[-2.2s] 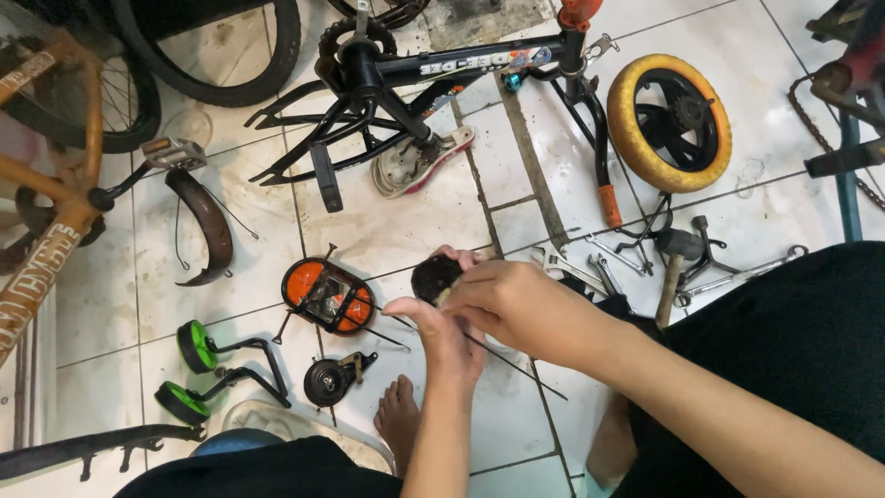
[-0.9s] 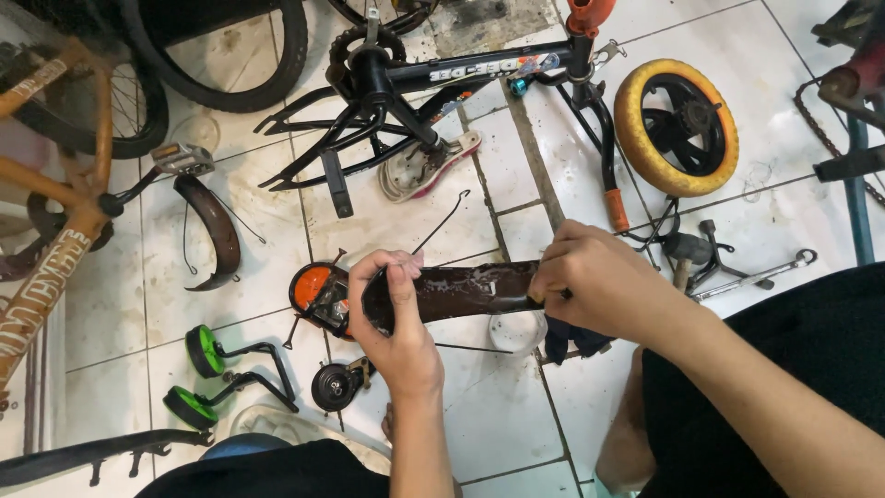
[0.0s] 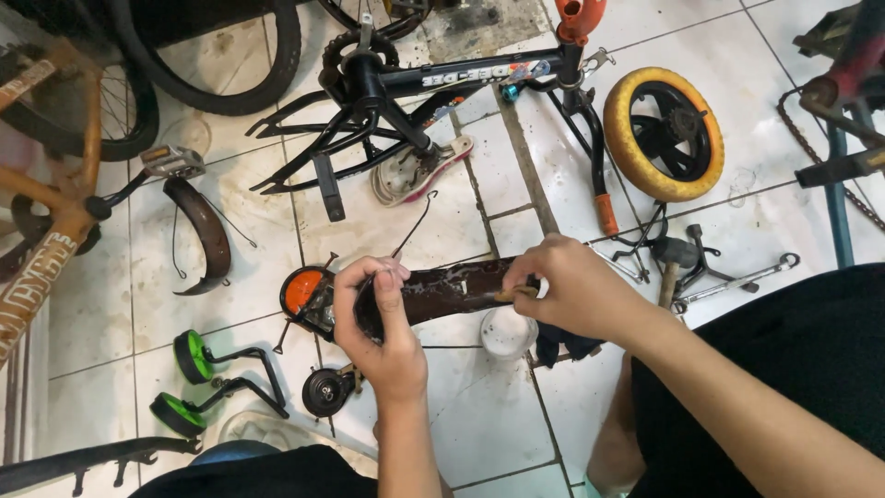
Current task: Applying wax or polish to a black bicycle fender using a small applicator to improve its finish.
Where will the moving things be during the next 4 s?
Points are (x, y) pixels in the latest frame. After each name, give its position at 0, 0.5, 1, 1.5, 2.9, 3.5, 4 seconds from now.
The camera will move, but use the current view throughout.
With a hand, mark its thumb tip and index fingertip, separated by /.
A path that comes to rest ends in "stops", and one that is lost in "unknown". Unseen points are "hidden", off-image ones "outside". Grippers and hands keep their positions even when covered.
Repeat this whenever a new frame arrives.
black bicycle fender with wire stays: (449, 289) (442, 288) (468, 289) (513, 266) (524, 271) (509, 241) (509, 223)
small yellow sponge applicator: (514, 293) (521, 270) (579, 212) (559, 198) (576, 200) (515, 251) (513, 257)
left hand: (384, 269)/(395, 270) (361, 270)/(370, 269) (360, 285)/(362, 283) (434, 273)/(438, 291) (437, 278)/(434, 288) (437, 280)/(457, 281) (444, 282)/(468, 279)
right hand: (526, 294)/(518, 288) (533, 270)/(531, 261) (596, 201)/(588, 188) (557, 212)/(564, 200) (570, 221)/(565, 205) (526, 265)/(516, 254) (528, 274)/(515, 255)

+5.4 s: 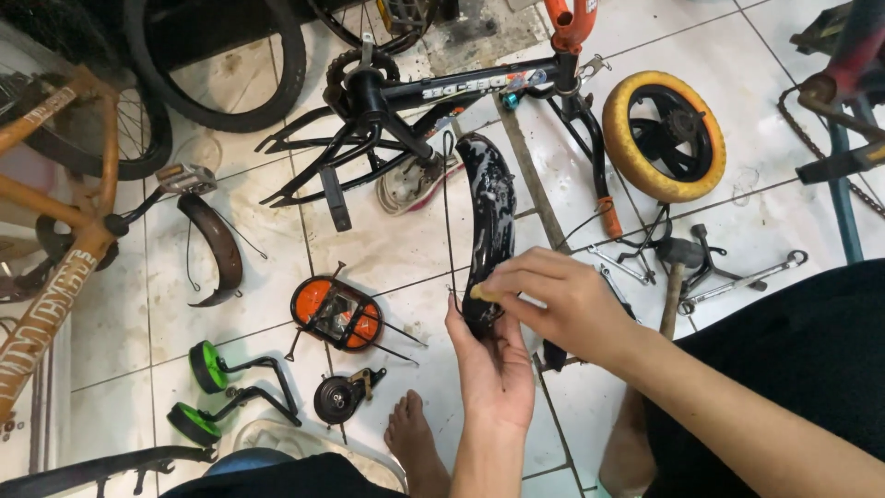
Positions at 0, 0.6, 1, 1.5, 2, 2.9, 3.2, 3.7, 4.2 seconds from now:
black bicycle fender with wire stays: (492, 228) (496, 239) (506, 245) (514, 238) (503, 246) (503, 250) (508, 263) (502, 273) (501, 283)
small yellow sponge applicator: (484, 292) (499, 264) (518, 243) (504, 275) (526, 245) (543, 245) (582, 191) (573, 204) (554, 213)
left hand: (452, 307)/(480, 299) (456, 310)/(487, 300) (463, 308)/(501, 294) (469, 314)/(495, 306) (463, 317)/(497, 305) (431, 315)/(463, 316) (427, 321)/(456, 324) (417, 325)/(447, 324) (408, 327)/(434, 323)
right hand: (496, 313)/(482, 304) (508, 292)/(499, 278) (526, 264)/(517, 249) (520, 290)/(507, 279) (534, 267)/(523, 254) (560, 244)/(553, 236) (584, 201)/(588, 189) (572, 220)/(571, 205) (565, 232)/(558, 218)

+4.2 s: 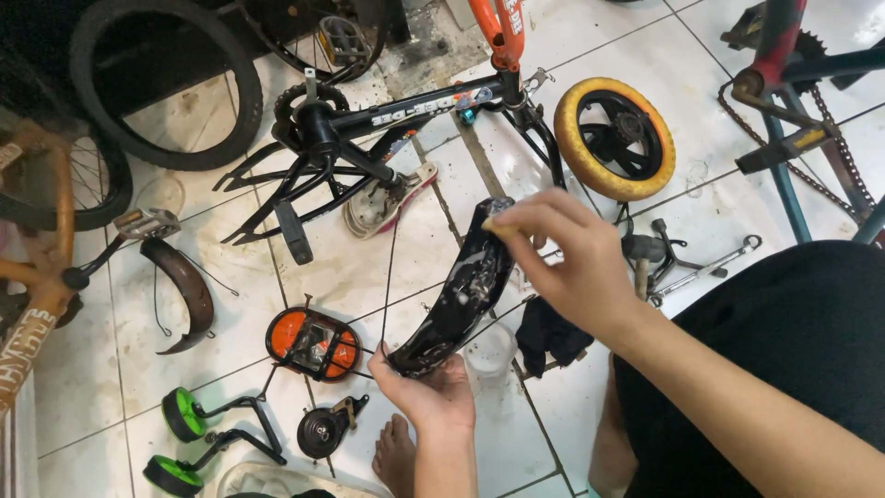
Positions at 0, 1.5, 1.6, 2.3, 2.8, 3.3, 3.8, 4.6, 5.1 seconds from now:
black bicycle fender with wire stays: (466, 293) (448, 307) (446, 306) (428, 308) (423, 305) (413, 310) (412, 312) (419, 300) (425, 291)
small yellow sponge applicator: (494, 224) (481, 243) (484, 237) (465, 284) (473, 270) (463, 280) (449, 294) (442, 282) (463, 282)
left hand: (378, 346)/(404, 340) (341, 353)/(364, 346) (341, 347)/(364, 341) (347, 329)/(380, 309) (340, 331)/(370, 309) (353, 347)/(375, 314) (406, 315)/(366, 285) (402, 317)/(375, 278) (433, 315)/(408, 284)
right hand: (507, 241)/(496, 229) (488, 252)/(479, 242) (490, 245)/(483, 237) (471, 289)/(462, 281) (476, 278)/(471, 269) (467, 295)/(456, 280) (461, 312)/(444, 296) (462, 323)/(436, 276) (458, 330)/(443, 276)

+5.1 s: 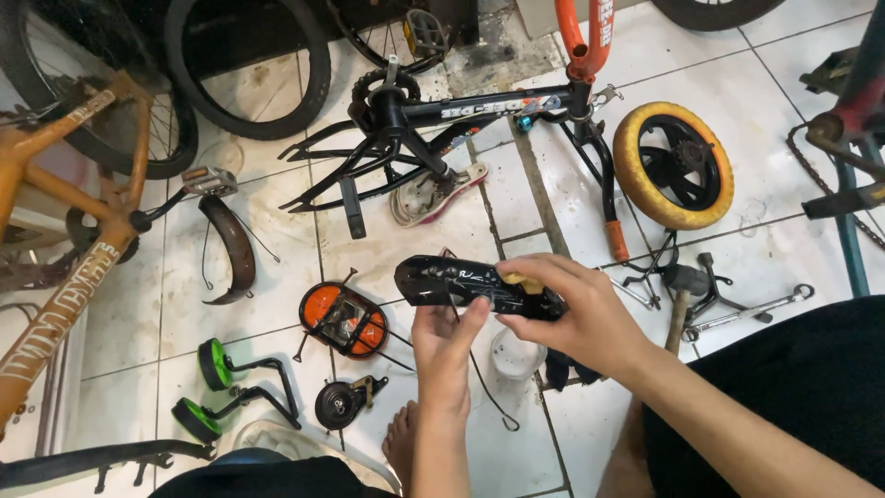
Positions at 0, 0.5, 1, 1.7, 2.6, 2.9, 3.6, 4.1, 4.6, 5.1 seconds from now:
black bicycle fender with wire stays: (478, 285) (454, 317) (458, 331) (477, 356) (477, 358) (478, 358) (453, 328) (461, 327) (487, 345) (500, 352)
small yellow sponge applicator: (520, 281) (478, 314) (470, 340) (476, 326) (487, 365) (486, 359) (471, 336) (467, 364) (483, 336) (510, 325)
left hand: (482, 310)/(458, 277) (443, 305)/(442, 269) (427, 298)/(448, 285) (452, 320)/(500, 278) (448, 347)/(497, 281) (448, 343)/(493, 276) (430, 337)/(418, 277) (432, 335)/(425, 295) (437, 300)/(478, 284) (472, 309)/(509, 314)
right hand: (509, 327)/(502, 272) (479, 344)/(465, 293) (484, 338)/(471, 342) (483, 334)/(474, 329) (495, 360)/(492, 361) (495, 359)/(486, 360) (481, 344)/(478, 342) (475, 366)/(473, 364) (489, 334)/(487, 332) (515, 335)/(517, 332)

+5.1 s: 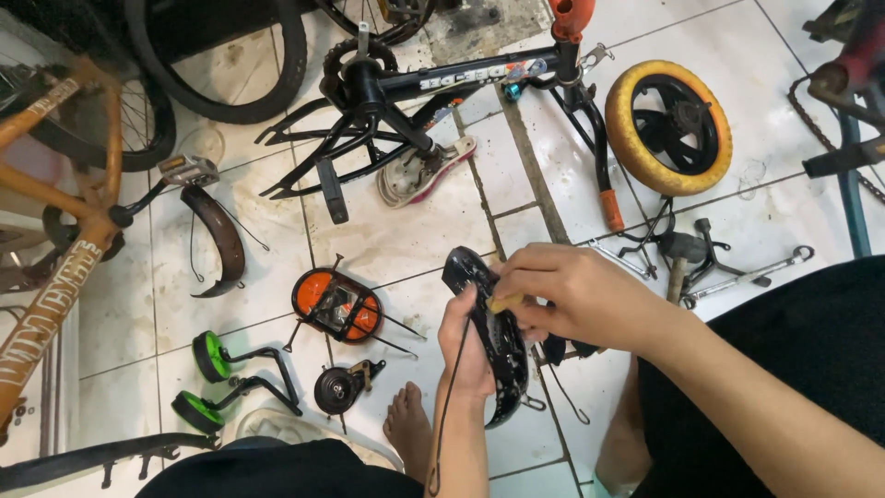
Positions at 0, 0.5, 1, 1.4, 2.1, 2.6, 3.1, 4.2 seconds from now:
black bicycle fender with wire stays: (496, 329) (517, 352) (511, 340) (506, 340) (497, 326) (473, 318) (461, 315) (457, 322)
small yellow sponge applicator: (503, 302) (519, 273) (520, 277) (521, 274) (503, 299) (489, 294) (476, 293) (467, 293)
left hand: (466, 286)/(505, 289) (510, 357)/(548, 325) (490, 348)/(536, 324) (480, 340)/(533, 314) (469, 321)/(492, 274) (424, 293)/(451, 264) (381, 292)/(424, 269) (382, 276)/(450, 272)
right hand: (508, 311)/(510, 309) (530, 294)/(516, 286) (529, 289)/(523, 278) (530, 295)/(519, 286) (508, 314)/(504, 305) (488, 300)/(484, 296) (485, 299)/(474, 295) (474, 294)/(465, 292)

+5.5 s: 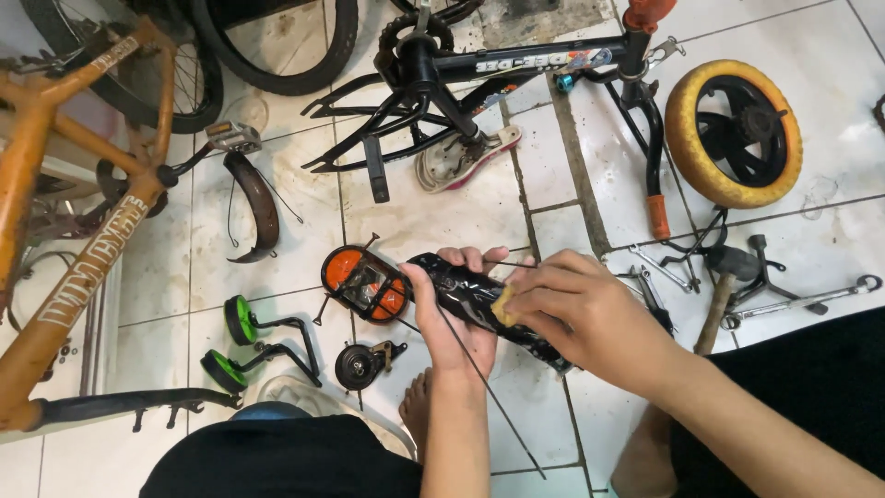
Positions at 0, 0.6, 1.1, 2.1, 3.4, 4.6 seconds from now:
black bicycle fender with wire stays: (489, 306) (456, 294) (445, 284) (409, 270) (410, 276) (473, 274)
small yellow sponge applicator: (505, 307) (469, 286) (440, 278) (440, 279) (462, 329) (491, 259)
left hand: (395, 259)/(453, 258) (333, 243)/(381, 239) (372, 259)/(396, 233) (338, 237)/(354, 205) (364, 247)/(412, 192) (477, 266)/(498, 264)
right hand: (516, 306)/(513, 316) (474, 294)/(471, 282) (450, 279)/(445, 277) (458, 292)/(448, 286) (471, 325)/(462, 324) (504, 274)/(491, 266)

